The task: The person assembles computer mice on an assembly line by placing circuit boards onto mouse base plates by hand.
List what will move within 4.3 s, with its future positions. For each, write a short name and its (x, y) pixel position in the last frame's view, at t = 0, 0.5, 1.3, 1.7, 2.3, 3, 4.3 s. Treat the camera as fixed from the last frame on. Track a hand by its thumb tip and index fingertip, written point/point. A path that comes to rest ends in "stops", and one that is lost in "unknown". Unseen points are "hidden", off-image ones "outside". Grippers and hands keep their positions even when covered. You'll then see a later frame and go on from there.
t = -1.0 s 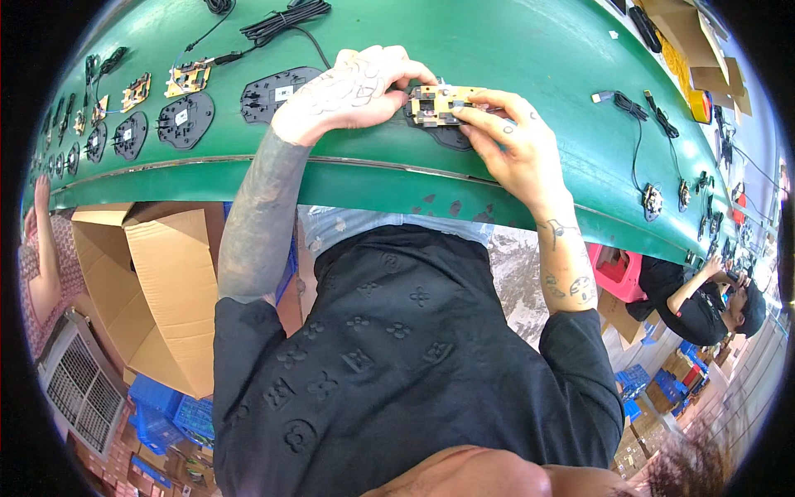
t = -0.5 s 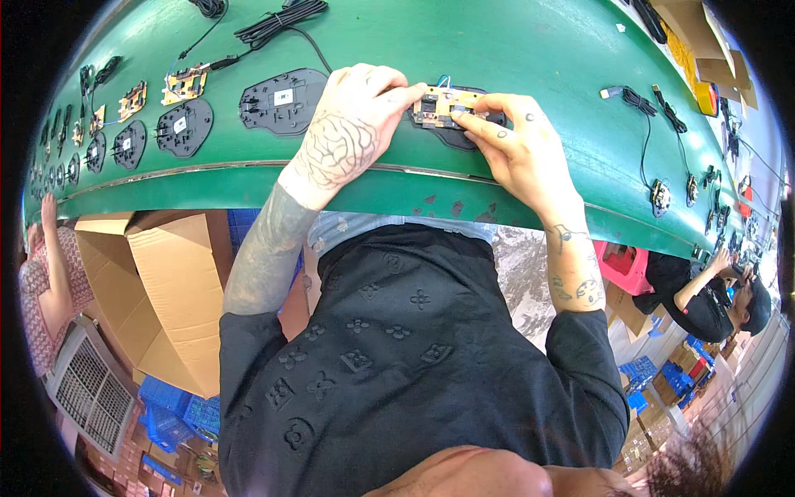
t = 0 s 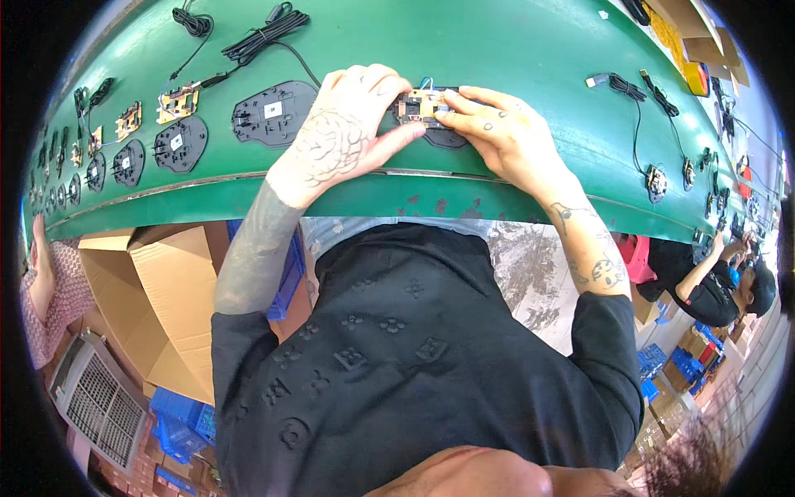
yellow-and-green circuit board with black cable: (431, 108) (432, 107) (431, 109) (452, 72) (587, 77) stops
black mouse base plate: (443, 133) (443, 131) (442, 131) (513, 111) (590, 97) stops
yellow-and-green circuit board with black cable: (178, 103) (178, 103) (178, 103) (178, 103) (174, 108) (403, 44) (309, 54)
black mouse base plate: (273, 113) (273, 113) (273, 113) (262, 113) (302, 115) (319, 117) (344, 118)
left hand: (409, 124)/(414, 89) (401, 126)/(395, 93) (378, 102)/(382, 96) (360, 113)/(356, 87) (300, 136)/(269, 106) (296, 116)/(269, 74) (298, 121)/(305, 103)
right hand: (463, 128)/(444, 112) (456, 107)/(456, 97) (450, 110)/(446, 91) (447, 97)/(449, 79) (205, 101)/(206, 75) (421, 23)/(430, 22) (330, 66)/(334, 23)

